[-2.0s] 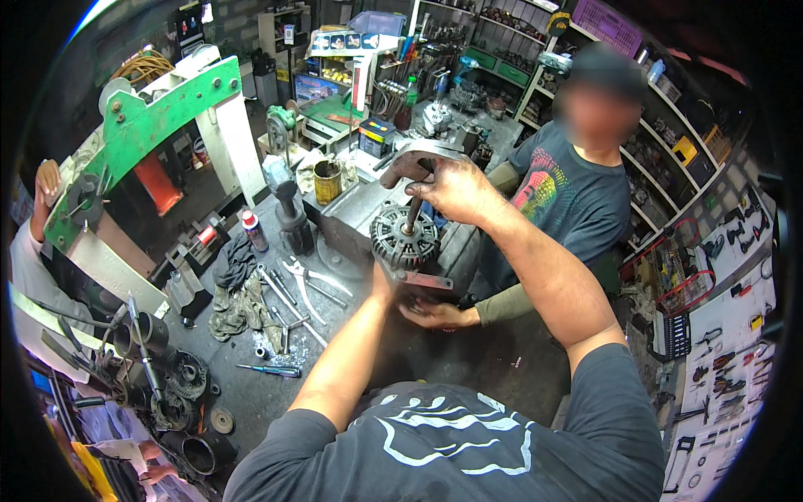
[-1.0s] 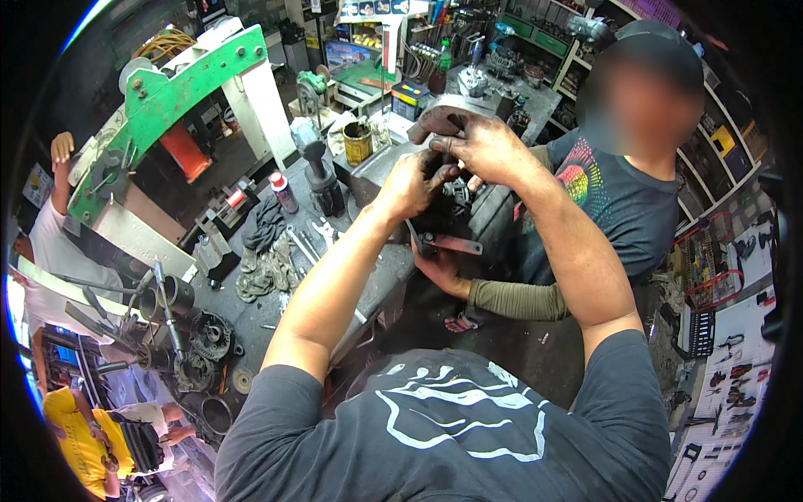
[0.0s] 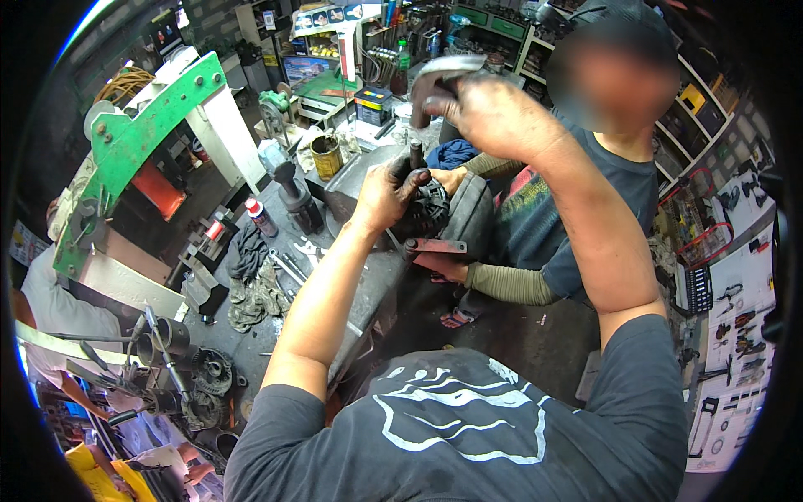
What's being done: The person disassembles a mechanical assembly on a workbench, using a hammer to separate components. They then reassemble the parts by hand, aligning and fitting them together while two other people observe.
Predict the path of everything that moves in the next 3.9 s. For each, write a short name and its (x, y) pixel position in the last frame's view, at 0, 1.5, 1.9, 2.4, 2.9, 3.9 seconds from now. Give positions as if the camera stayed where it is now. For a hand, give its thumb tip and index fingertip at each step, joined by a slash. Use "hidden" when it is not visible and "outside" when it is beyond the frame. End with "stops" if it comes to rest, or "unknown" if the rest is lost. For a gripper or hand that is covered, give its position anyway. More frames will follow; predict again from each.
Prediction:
claw hammer with blue handle: (449, 78) (456, 52) (444, 78) (448, 61) (453, 48) (504, 97)
steel punch rod: (417, 158) (415, 161) (415, 161) (414, 162) (414, 163) (430, 144)
left hand: (427, 174)/(417, 168) (426, 176)/(416, 169) (426, 178)/(415, 168) (426, 178)/(416, 170) (425, 178)/(416, 171) (440, 164)/(430, 155)
right hand: (428, 102)/(451, 94) (424, 98)/(448, 92) (431, 109)/(448, 96) (428, 95)/(452, 89) (423, 107)/(450, 92) (496, 123)/(498, 108)

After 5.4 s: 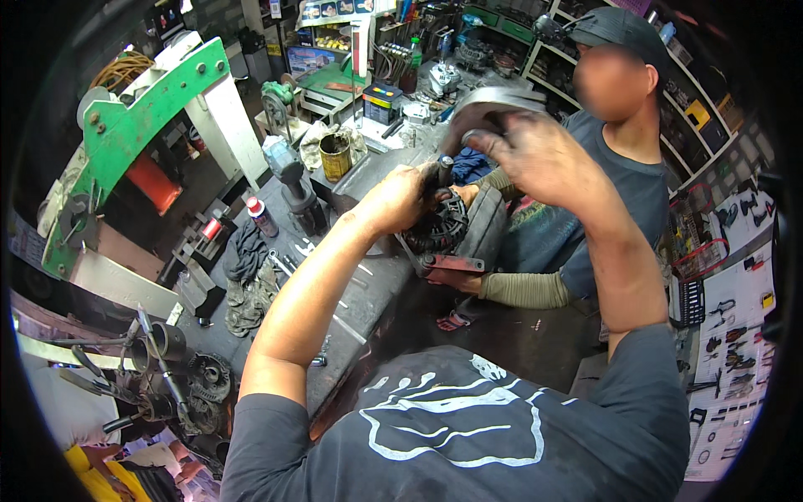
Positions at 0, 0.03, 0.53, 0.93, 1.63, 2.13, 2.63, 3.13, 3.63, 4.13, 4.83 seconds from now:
claw hammer with blue handle: (492, 108) (485, 116) (485, 103) (492, 72) (480, 110) (479, 107) (479, 111) (481, 114) (482, 117) (476, 117) (488, 121)
right hand: (473, 152)/(491, 137) (467, 154)/(489, 141) (466, 135)/(481, 119) (471, 110)/(494, 93) (466, 155)/(487, 143) (461, 143)/(480, 128) (461, 147)/(488, 139) (462, 151)/(479, 136) (463, 162)/(485, 147) (459, 156)/(478, 139) (465, 153)/(484, 145)

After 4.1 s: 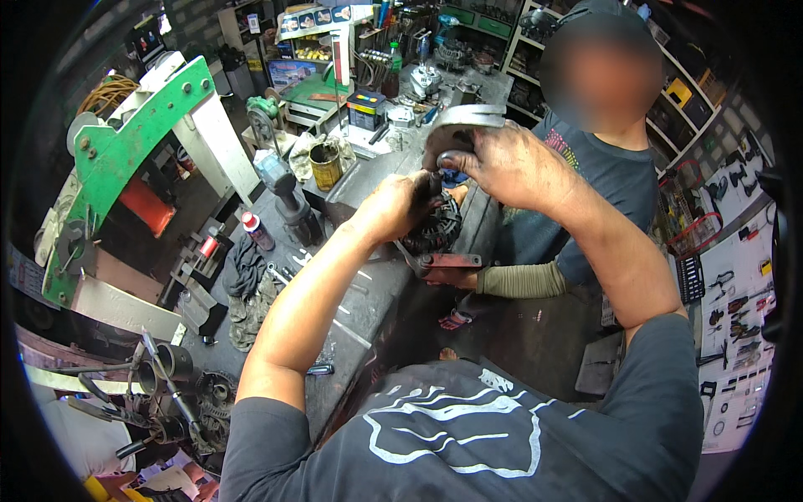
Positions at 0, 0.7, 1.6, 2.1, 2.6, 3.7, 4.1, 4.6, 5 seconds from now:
claw hammer with blue handle: (462, 122) (474, 125) (343, 299) (332, 302) stops
steel punch rod: (433, 184) (432, 184) (266, 293) hidden hidden hidden hidden hidden hidden
vented alternator housing with bracket: (433, 225) (433, 225) (433, 225) (422, 215) (411, 220) (289, 366) (285, 364) (282, 372) (282, 372)
alternator rotor with shaft: hidden hidden hidden hidden hidden (379, 281) (364, 292) (334, 308) (301, 330)
left hand: (434, 202)/(427, 187) (434, 201)/(430, 188) (280, 296)/(256, 292) (426, 229)/(372, 193) (378, 234)/(380, 243) (283, 393)/(289, 384) (279, 381)/(287, 380) (356, 336)/(304, 301) (307, 330)/(270, 322)
right hand: (448, 161)/(465, 142) (453, 158)/(471, 148) (347, 308)/(332, 288) (413, 294)/(401, 293) (408, 274)/(389, 271) (412, 278)/(392, 275) (398, 294)/(381, 288) (382, 304)/(364, 301) (360, 318)/(334, 327)

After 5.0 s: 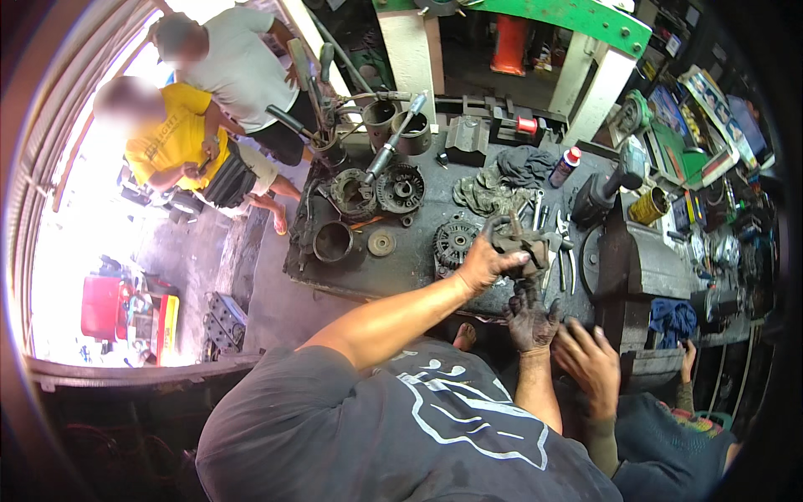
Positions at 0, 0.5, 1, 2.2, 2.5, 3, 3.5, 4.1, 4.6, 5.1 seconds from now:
vented alternator housing with bracket: (457, 243) (457, 243) (457, 243) (474, 249) (469, 248) (461, 245) stops
alternator rotor with shaft: (521, 251) (458, 176) stops
round metal pulley: (381, 242) (381, 242) (381, 242) (381, 242) (381, 242) (381, 242) (381, 242) (386, 244) (406, 241) (386, 251)
left hand: (526, 258)/(510, 218) (480, 184)/(447, 173) (466, 196)/(433, 166) (306, 297)/(305, 289) (316, 294)/(316, 284) (424, 301)/(423, 279) (392, 286)/(385, 273) (301, 272)/(300, 263) (303, 252)/(306, 242) (288, 245)/(291, 243)
right hand: (542, 300)/(522, 278) (553, 293)/(533, 272) (512, 300)/(511, 290) (477, 246)/(488, 245) (490, 235)/(491, 242) (426, 288)/(419, 289) (399, 282)/(387, 283) (384, 257)/(390, 233) (432, 242)/(406, 232) (399, 250)/(389, 249)

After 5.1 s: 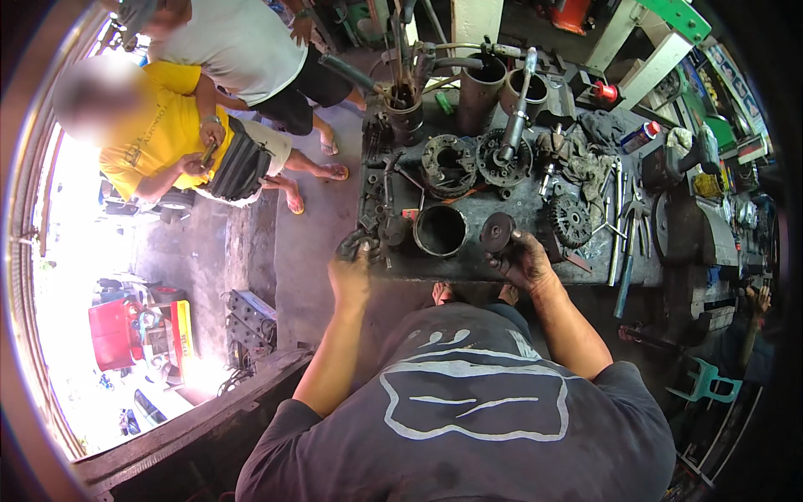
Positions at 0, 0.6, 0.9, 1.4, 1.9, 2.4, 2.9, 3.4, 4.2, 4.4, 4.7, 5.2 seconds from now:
round metal pulley: (498, 232) (505, 251) (516, 270) (543, 283) (571, 268) (619, 273) (630, 286) (632, 272) stops
left hand: (368, 240)/(367, 236) (427, 251)/(425, 244) (494, 259)/(490, 252) (481, 258)/(474, 250) (488, 268)/(481, 261) (569, 216)/(565, 206) (556, 209)/(554, 197) (546, 211)/(549, 206) (545, 211)/(551, 209) (545, 209)/(553, 206) (542, 209)/(549, 207) (549, 217)/(547, 197)
right hand: (516, 231)/(496, 229) (527, 261)/(497, 238) (531, 282)/(509, 248) (553, 287)/(532, 263) (588, 266)/(553, 256) (628, 278)/(604, 260) (634, 295)/(613, 277) (641, 280)/(615, 259) (633, 281)/(607, 260) (629, 282)/(609, 261) (623, 281)/(605, 264) (631, 281)/(609, 263)

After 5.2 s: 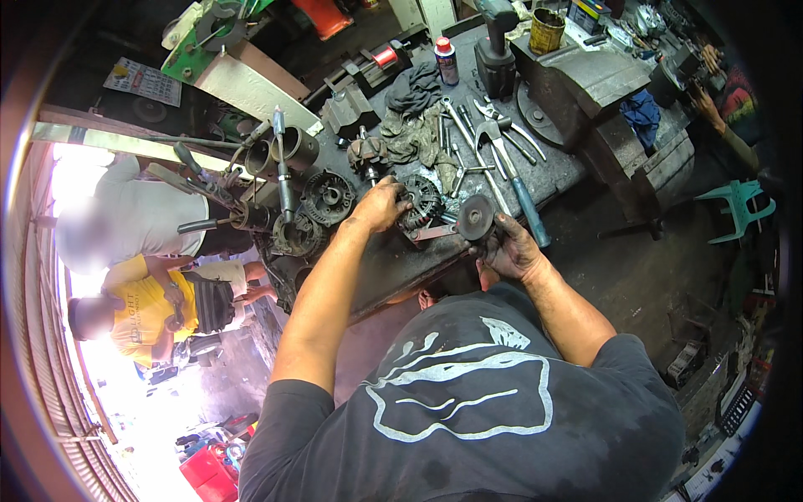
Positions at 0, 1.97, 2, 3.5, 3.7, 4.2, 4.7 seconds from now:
vented alternator housing with bracket: (419, 201) (416, 203) (416, 203) (406, 196) (384, 215) (312, 289) (320, 281)
round metal pulley: (476, 217) (388, 264) (387, 262) (355, 258) stops
left hand: (409, 207)/(400, 189) (301, 289)/(299, 281) (300, 287)/(298, 279) (380, 297)/(364, 284) (372, 298)/(338, 279) (310, 307)/(293, 294) (320, 299)/(300, 286)
right hand: (502, 213)/(472, 211) (400, 280)/(390, 243) (399, 279)/(389, 242) (427, 198)/(423, 177) (424, 169)/(419, 184) (338, 251)/(341, 265) (442, 246)/(440, 225)

